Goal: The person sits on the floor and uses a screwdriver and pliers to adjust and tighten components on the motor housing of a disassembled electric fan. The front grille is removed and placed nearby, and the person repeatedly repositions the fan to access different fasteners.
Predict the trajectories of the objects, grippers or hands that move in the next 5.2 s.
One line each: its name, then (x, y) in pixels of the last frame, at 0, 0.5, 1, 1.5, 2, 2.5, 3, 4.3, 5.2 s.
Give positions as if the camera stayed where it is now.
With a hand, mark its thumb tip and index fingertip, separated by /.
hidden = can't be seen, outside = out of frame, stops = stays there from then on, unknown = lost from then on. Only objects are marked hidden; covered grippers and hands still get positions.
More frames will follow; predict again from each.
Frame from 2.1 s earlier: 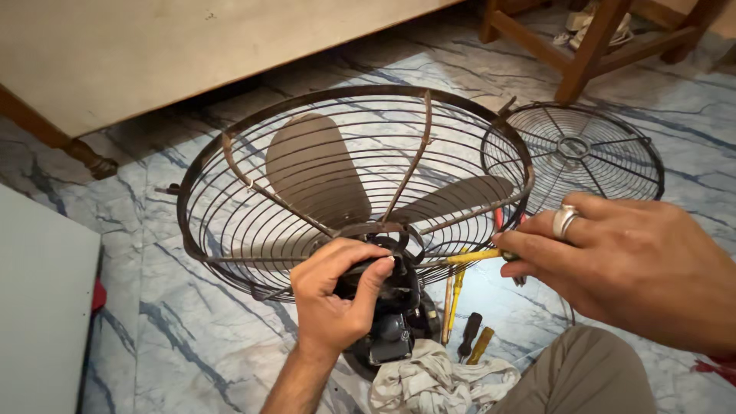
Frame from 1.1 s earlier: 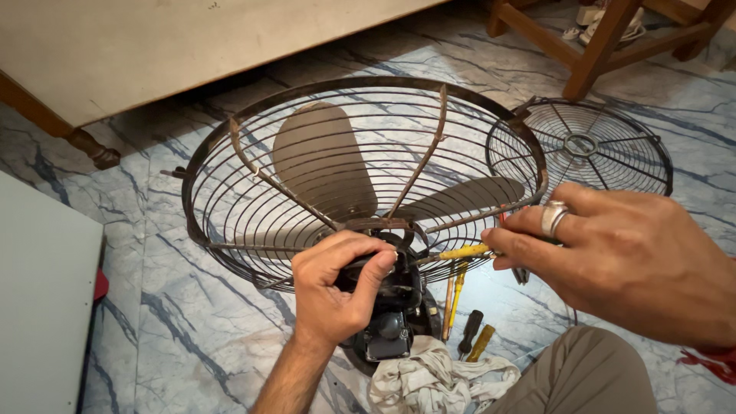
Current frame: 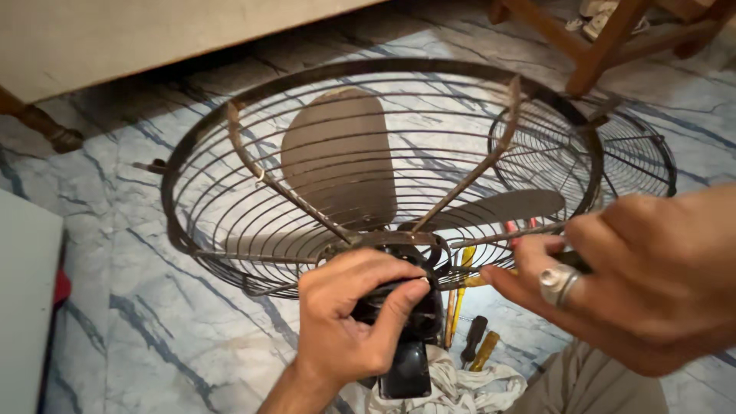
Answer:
black electric table fan: (377, 232) (376, 218) (368, 234) (362, 227) (356, 227) (361, 232) (359, 221) (400, 239) (383, 233)
green-handled screwdriver with yellow shaft: (488, 278) (509, 283) (527, 284) (511, 292) (531, 282) (492, 289) (515, 296) (566, 337) (530, 274)
left hand: (419, 283)/(414, 272) (415, 282)/(410, 271) (410, 278)/(408, 270) (409, 284)/(404, 273) (400, 277)/(398, 269) (400, 275)/(400, 266) (404, 287)/(400, 279) (404, 283)/(416, 263) (405, 272)/(411, 259)
right hand: (559, 289)/(508, 270) (539, 298)/(526, 287) (526, 295)/(544, 277) (572, 318)/(500, 294) (514, 264)/(565, 306) (573, 317)/(506, 286) (526, 302)/(527, 304) (576, 362)/(561, 328) (594, 298)/(551, 267)

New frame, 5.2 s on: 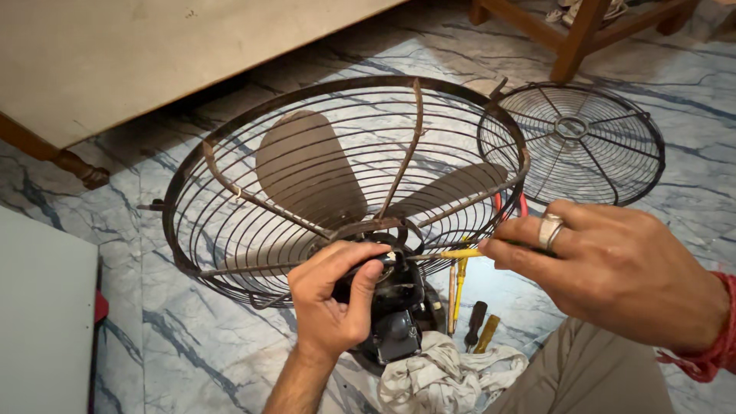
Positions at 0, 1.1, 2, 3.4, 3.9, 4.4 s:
black electric table fan: (357, 228) (356, 228) (346, 220) (338, 224) (335, 215) (327, 230)
green-handled screwdriver with yellow shaft: (481, 252) (472, 249) (443, 250) (480, 261) (479, 272) (473, 273)
left hand: (377, 258)/(380, 247) (378, 258)/(382, 247) (374, 258)/(382, 246) (371, 264)/(380, 253) (372, 263)/(373, 250) (362, 256)/(372, 245)
right hand: (534, 268)/(494, 244) (531, 256)/(488, 236) (504, 253)/(455, 237) (529, 287)/(467, 263) (504, 280)/(481, 263) (467, 303)/(474, 282)

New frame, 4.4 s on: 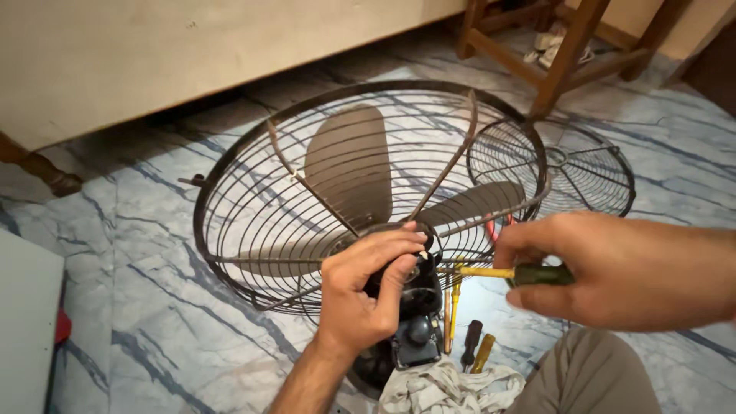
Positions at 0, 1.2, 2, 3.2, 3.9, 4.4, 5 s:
green-handled screwdriver with yellow shaft: hidden (429, 232) (478, 172) hidden (485, 149) (460, 237) hidden
left hand: (407, 255)/(419, 245) (407, 271)/(411, 259) (410, 259)/(419, 251) (407, 263)/(421, 253) (410, 259)/(423, 251) (425, 270)/(421, 255) (407, 264)/(419, 252)
right hand: (506, 300)/(507, 283) (513, 268)/(537, 274) (548, 273)/(483, 255) (525, 291)/(506, 272) (553, 264)/(497, 251) (547, 303)/(523, 286) (524, 289)/(522, 277)

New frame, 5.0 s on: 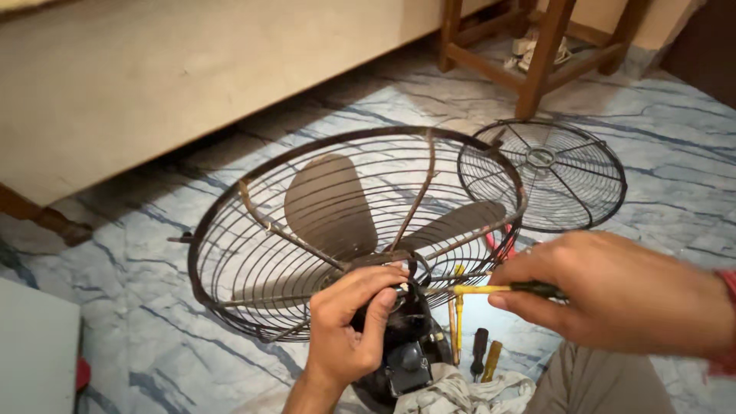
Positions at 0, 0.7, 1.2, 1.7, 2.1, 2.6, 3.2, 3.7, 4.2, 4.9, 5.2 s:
black electric table fan: (363, 260) (383, 260) (382, 261) (383, 259) (398, 262) (384, 246) (379, 251) (374, 258) (371, 260) stops
green-handled screwdriver with yellow shaft: (504, 289) (672, 288) outside outside (558, 314) (489, 384) stops
red-handled pliers: (500, 247) (500, 247) (500, 247) (500, 247) (500, 247) (504, 251) (524, 246) (527, 257) (512, 272) (513, 275) (531, 272)
left hand: (389, 289)/(399, 276) (395, 287)/(401, 269) (399, 284)/(403, 267) (398, 283)/(403, 266) (441, 275)/(441, 258) (440, 268)/(445, 249) (425, 269)/(433, 247) (406, 268)/(408, 257) (405, 271)/(407, 259) (402, 273)/(404, 261) (409, 272)/(404, 258)
right hand: (498, 303)/(500, 290) (443, 288)/(480, 292) (466, 287)/(483, 284) (496, 322)/(489, 290) (493, 317)/(495, 301) (494, 258)/(520, 244) (530, 233)/(524, 235) (528, 247)/(541, 226) (505, 269)/(523, 246) (506, 272)/(524, 249) (528, 267)/(547, 246)

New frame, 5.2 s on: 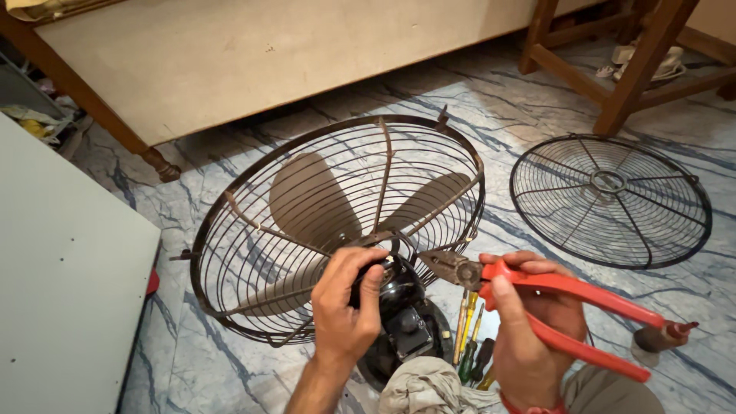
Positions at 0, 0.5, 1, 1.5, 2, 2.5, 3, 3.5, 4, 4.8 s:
black electric table fan: (351, 247) (344, 261) (315, 260) (330, 257) (329, 257) (325, 261) (316, 273) (306, 298) (342, 319) (314, 373)
red-handled pliers: (523, 293) outside (494, 403) (408, 362) (404, 358) (413, 355) (439, 354) (403, 332) (427, 295) (430, 300)
left hand: (380, 263)/(381, 250) (442, 372)/(445, 330) (380, 356)/(382, 331) (339, 283)/(355, 259) (338, 279)/(356, 258) (341, 282)/(354, 261) (216, 279)/(98, 271) (221, 365)/(147, 351) outside/(305, 385) outside/(254, 282)
right hand: (501, 284)/(524, 268) (496, 402)/(493, 345) (498, 341)/(508, 273) (439, 335)/(449, 283) (426, 332)/(436, 278) (430, 334)/(440, 278) (445, 336)/(461, 298) (412, 316)/(432, 277) (420, 289)/(440, 249) (398, 305)/(421, 256)

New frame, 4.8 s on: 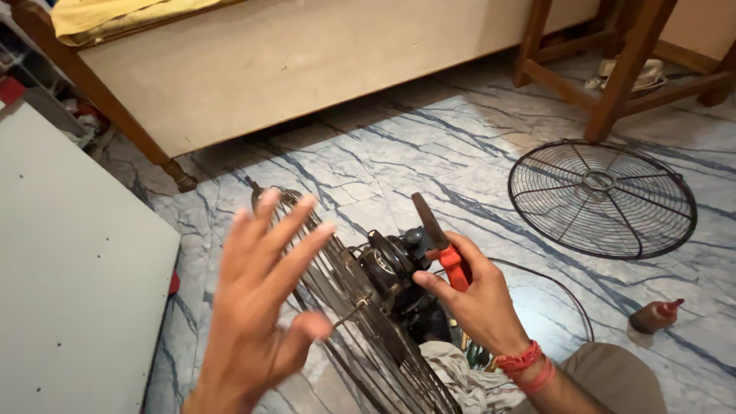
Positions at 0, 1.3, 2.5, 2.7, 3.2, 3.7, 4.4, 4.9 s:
black electric table fan: (368, 297) (405, 290) (411, 299) (420, 294) (421, 285) (416, 294) (415, 304) (413, 305)
green-handled screwdriver with yellow shaft: (471, 346) (471, 346) (471, 346) (471, 346) (475, 333) (491, 330) (498, 269) (523, 284)
red-handled pliers: (449, 256) (489, 248) (539, 304) (533, 295) (521, 300) stops
left hand: (321, 333)/(315, 237) (407, 245)/(413, 206) (365, 255)/(392, 256) (385, 280)/(404, 255) (387, 269)/(404, 252) (392, 271)/(410, 259) (392, 282)/(392, 263) (391, 279)/(386, 267)
right hand: (418, 276)/(435, 236) (456, 271)/(467, 239) (535, 312)/(524, 301) (532, 309)/(520, 294) (485, 331)/(472, 322) (475, 315)/(467, 301) (542, 272)/(529, 276) (524, 294)/(517, 288)

